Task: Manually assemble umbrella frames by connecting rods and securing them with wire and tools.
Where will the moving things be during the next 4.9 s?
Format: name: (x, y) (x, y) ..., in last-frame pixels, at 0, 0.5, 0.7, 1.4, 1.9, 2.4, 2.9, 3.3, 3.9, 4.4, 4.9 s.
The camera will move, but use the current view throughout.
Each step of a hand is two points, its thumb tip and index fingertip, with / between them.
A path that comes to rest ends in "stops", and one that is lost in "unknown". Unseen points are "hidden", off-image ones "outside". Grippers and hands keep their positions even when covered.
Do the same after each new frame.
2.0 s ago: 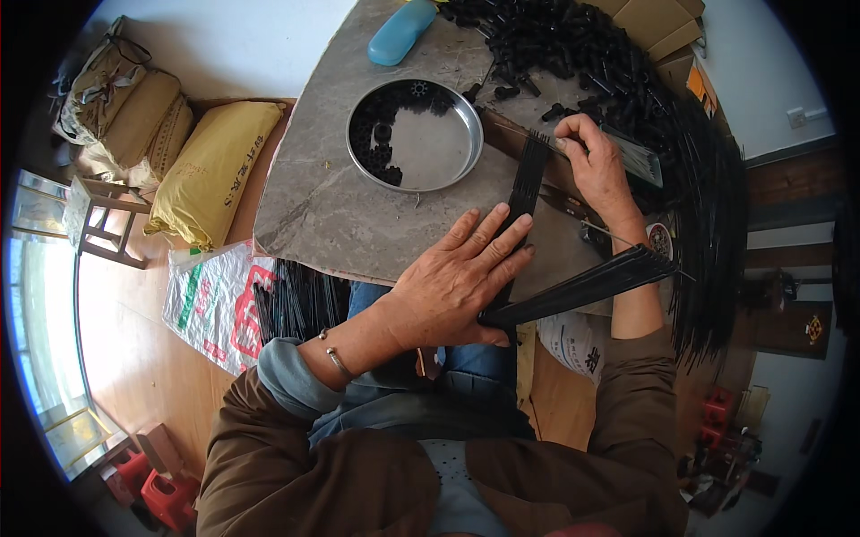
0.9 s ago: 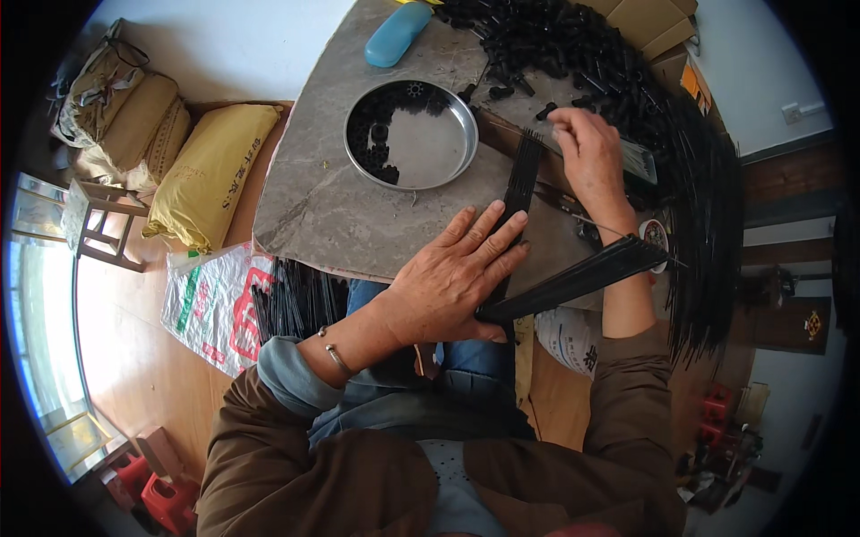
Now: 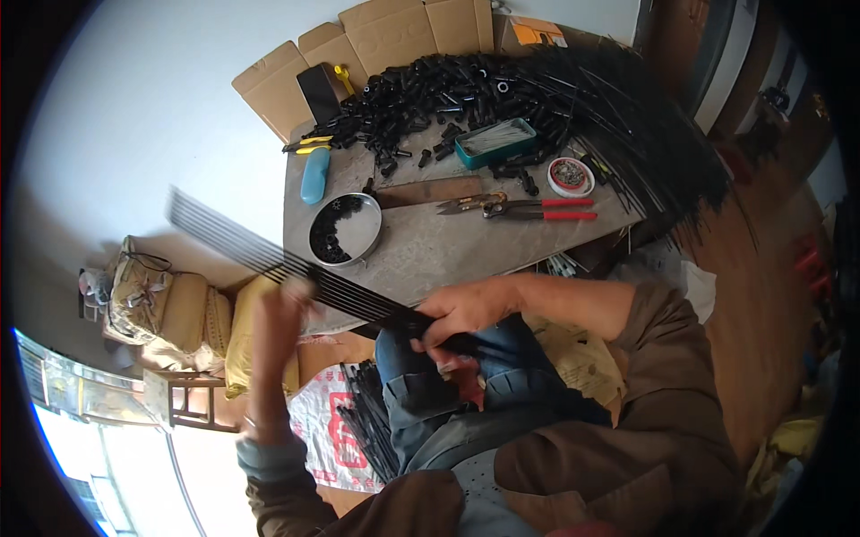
bundle of black umbrella ribs: (363, 303) (468, 399) (449, 407) (409, 332) (454, 351) (471, 367) (477, 363) (474, 362) (484, 345) (505, 329) (502, 335)
left hand: (303, 281)/(308, 280) (481, 402)/(485, 404) (457, 378)/(464, 385) (413, 351)/(426, 347) (453, 318)/(469, 317) (457, 314)/(458, 296) (463, 316)/(472, 294) (459, 317)/(466, 297) (427, 177)/(429, 176) (476, 102)/(463, 107) (418, 160)/(409, 152)
right hand: (428, 353)/(427, 357) (492, 397)/(485, 395) (459, 406)/(450, 400) (466, 413)/(473, 410) (493, 287)/(478, 289) (521, 255)/(478, 242) (484, 290)/(486, 294) (490, 301)/(487, 299) (474, 331)/(456, 329) (497, 321)/(482, 316) (487, 319)/(473, 317)

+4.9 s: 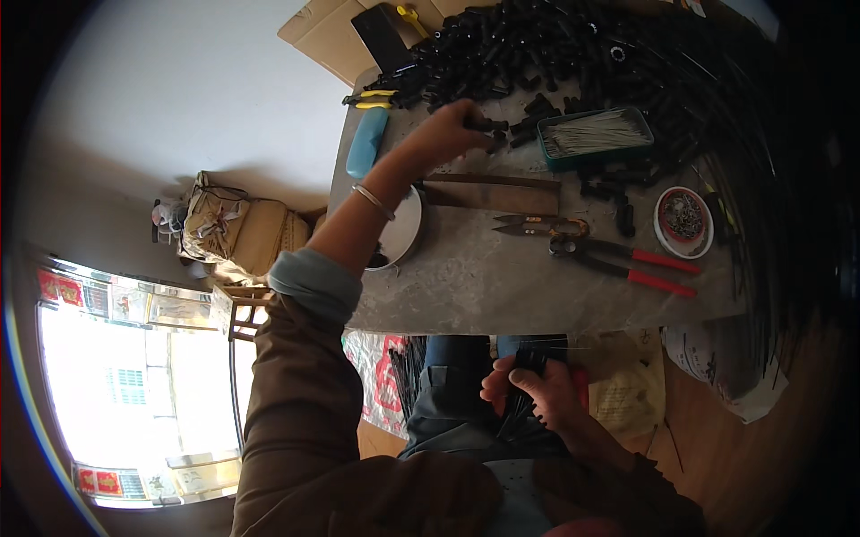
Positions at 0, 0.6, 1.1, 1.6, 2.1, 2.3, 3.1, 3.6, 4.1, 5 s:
bundle of black umbrella ribs: (521, 396) (498, 406) (433, 437) (442, 438) (444, 441) (447, 440) (447, 437) (447, 435) (448, 433) (440, 436)
black plastic umbrella runner: (489, 125) (446, 216) (382, 368) (382, 328) (404, 338) (396, 341) (392, 343) (389, 341) (392, 340) (382, 343)
left hand: (487, 140)/(478, 125) (463, 244)/(463, 234) (396, 376)/(413, 367) (397, 328)/(412, 322) (417, 347)/(438, 329) (410, 349)/(429, 336) (408, 349)/(421, 340) (406, 348)/(420, 337) (409, 347)/(421, 334) (406, 352)/(417, 341)
right hand: (513, 373)/(500, 364) (497, 371)/(481, 361) (422, 399)/(417, 391) (431, 403)/(428, 399) (432, 407)/(431, 400) (438, 405)/(431, 394) (436, 403)/(431, 388) (437, 401)/(433, 388) (437, 399)/(435, 388) (425, 401)/(429, 387)

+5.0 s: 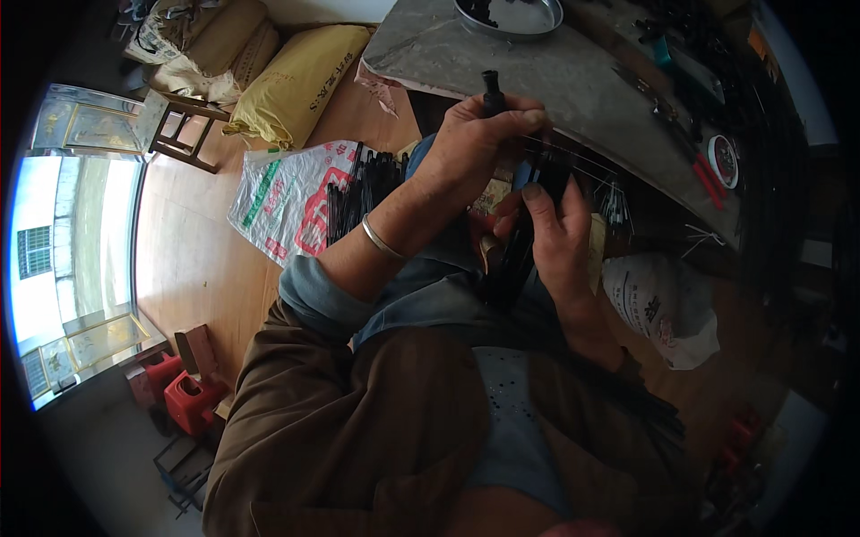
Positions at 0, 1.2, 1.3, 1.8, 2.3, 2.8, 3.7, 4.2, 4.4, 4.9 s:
black plastic umbrella runner: (493, 98) (487, 91) (479, 112) (492, 138) (487, 131) (502, 144) (485, 139) (486, 145) (491, 138) (490, 145)
left hand: (533, 115)/(541, 113) (531, 106)/(535, 118) (515, 120)/(521, 131) (533, 158)/(525, 158) (521, 147)/(521, 159) (539, 167)/(534, 145) (531, 166)/(531, 147) (531, 164)/(528, 147) (529, 159)/(531, 146) (527, 160)/(535, 153)
right hand: (533, 181)/(523, 173) (541, 187)/(524, 182) (541, 186)/(525, 182) (537, 188)/(523, 178) (538, 186)/(524, 181) (539, 188)/(525, 179) (526, 200)/(512, 205) (526, 195)/(511, 198) (528, 196)/(516, 208) (527, 199)/(512, 210)

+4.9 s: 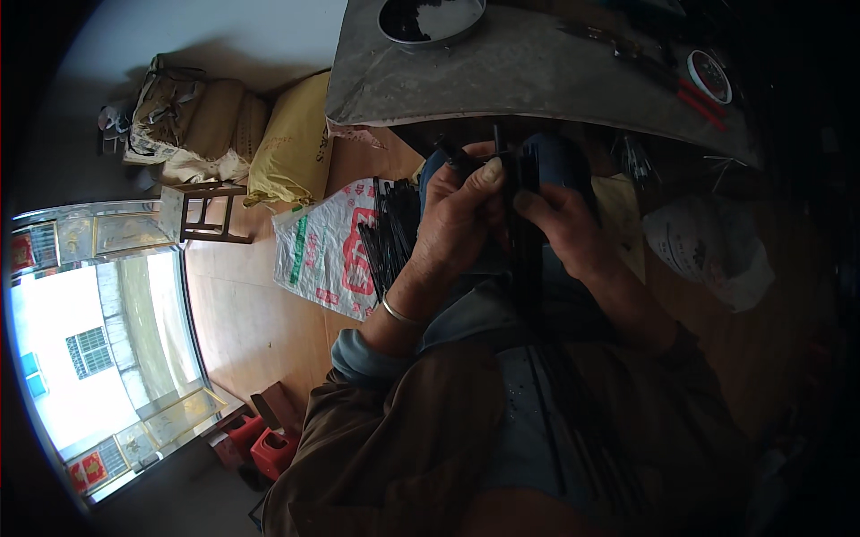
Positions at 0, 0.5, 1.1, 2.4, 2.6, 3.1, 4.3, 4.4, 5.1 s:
black plastic umbrella runner: (456, 156) (462, 157) (431, 128) (510, 87) (517, 93) (503, 93) (505, 105) stops
left hand: (493, 158)/(504, 145) (504, 161)/(509, 149) (468, 119)/(496, 125) (512, 88)/(521, 92) (524, 99)/(536, 93) (503, 96)/(523, 79) (491, 93)/(521, 96) (490, 92)/(521, 97) (503, 120)/(515, 119)
right hand: (513, 192)/(505, 207) (520, 190)/(512, 194) (517, 173)/(514, 140) (513, 171)/(510, 154) (510, 169)/(509, 153) (510, 171)/(507, 151) (512, 172)/(509, 162) stops

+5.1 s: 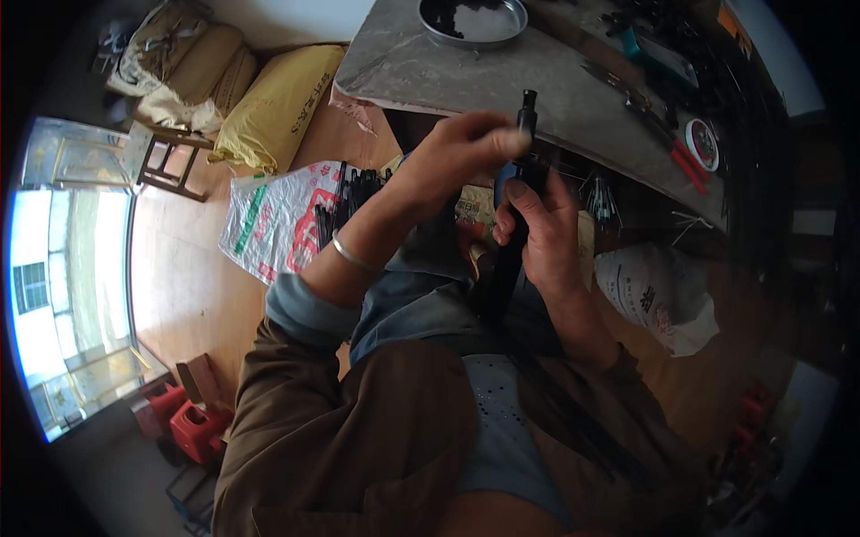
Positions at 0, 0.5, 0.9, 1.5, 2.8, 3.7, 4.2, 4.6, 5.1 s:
bundle of black umbrella ribs: (508, 262) (511, 256) (511, 260) (521, 259) (508, 208) (502, 210) (505, 211) stops
black plastic umbrella runner: (525, 122) (521, 127) (523, 130) (541, 131) (546, 100) (538, 102) (536, 99) (529, 101) (528, 105)
left hand: (519, 135)/(524, 137) (521, 174)/(520, 151) (518, 176)/(523, 158) (522, 177)/(532, 150) (532, 137)/(528, 113) (529, 144)/(523, 119) (526, 143)/(521, 118) (538, 143)/(524, 125) (533, 143)/(534, 132)
right hand: (517, 183)/(512, 171) (508, 194)/(510, 191) (516, 195)/(502, 200) (534, 191)/(515, 177) (526, 156)/(540, 129) (525, 161)/(517, 165) (523, 154)/(515, 171) (514, 159)/(513, 179) (518, 159)/(509, 178)

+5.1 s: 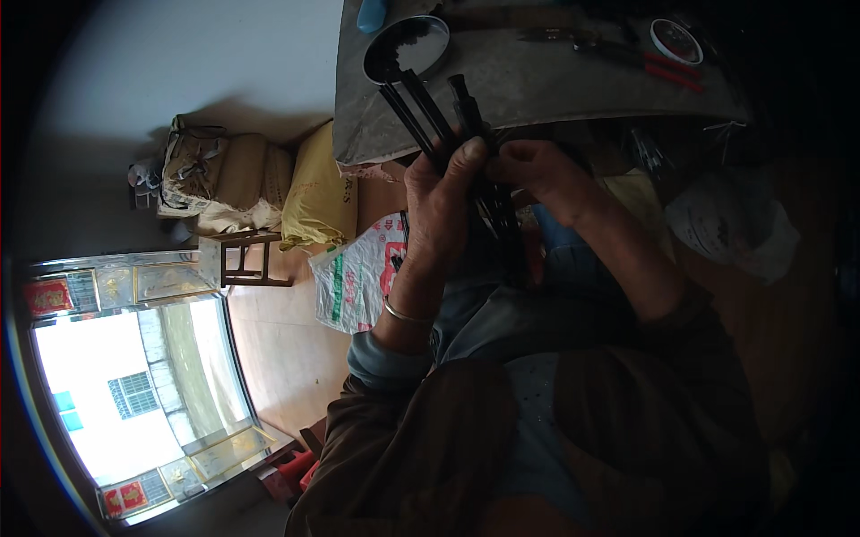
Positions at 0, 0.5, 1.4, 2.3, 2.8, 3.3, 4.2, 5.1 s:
red-handled cutting pliers: (641, 60) (641, 60) (641, 60) (641, 60) (641, 60) (641, 60) (621, 60) (561, 255)
left hand: (479, 142)/(484, 130) (481, 143)/(485, 131) (476, 145)/(502, 136) (469, 130)/(504, 135) (467, 134)/(499, 134) (464, 133)/(492, 138) (457, 143)/(492, 154) (455, 140)/(494, 154)
right hand: (485, 159)/(494, 178) (502, 161)/(503, 174) (497, 168)/(490, 149) (500, 148)/(506, 120) (503, 142)/(505, 140) (520, 125)/(518, 125) (647, 83)/(660, 80) (582, 262)/(578, 252)

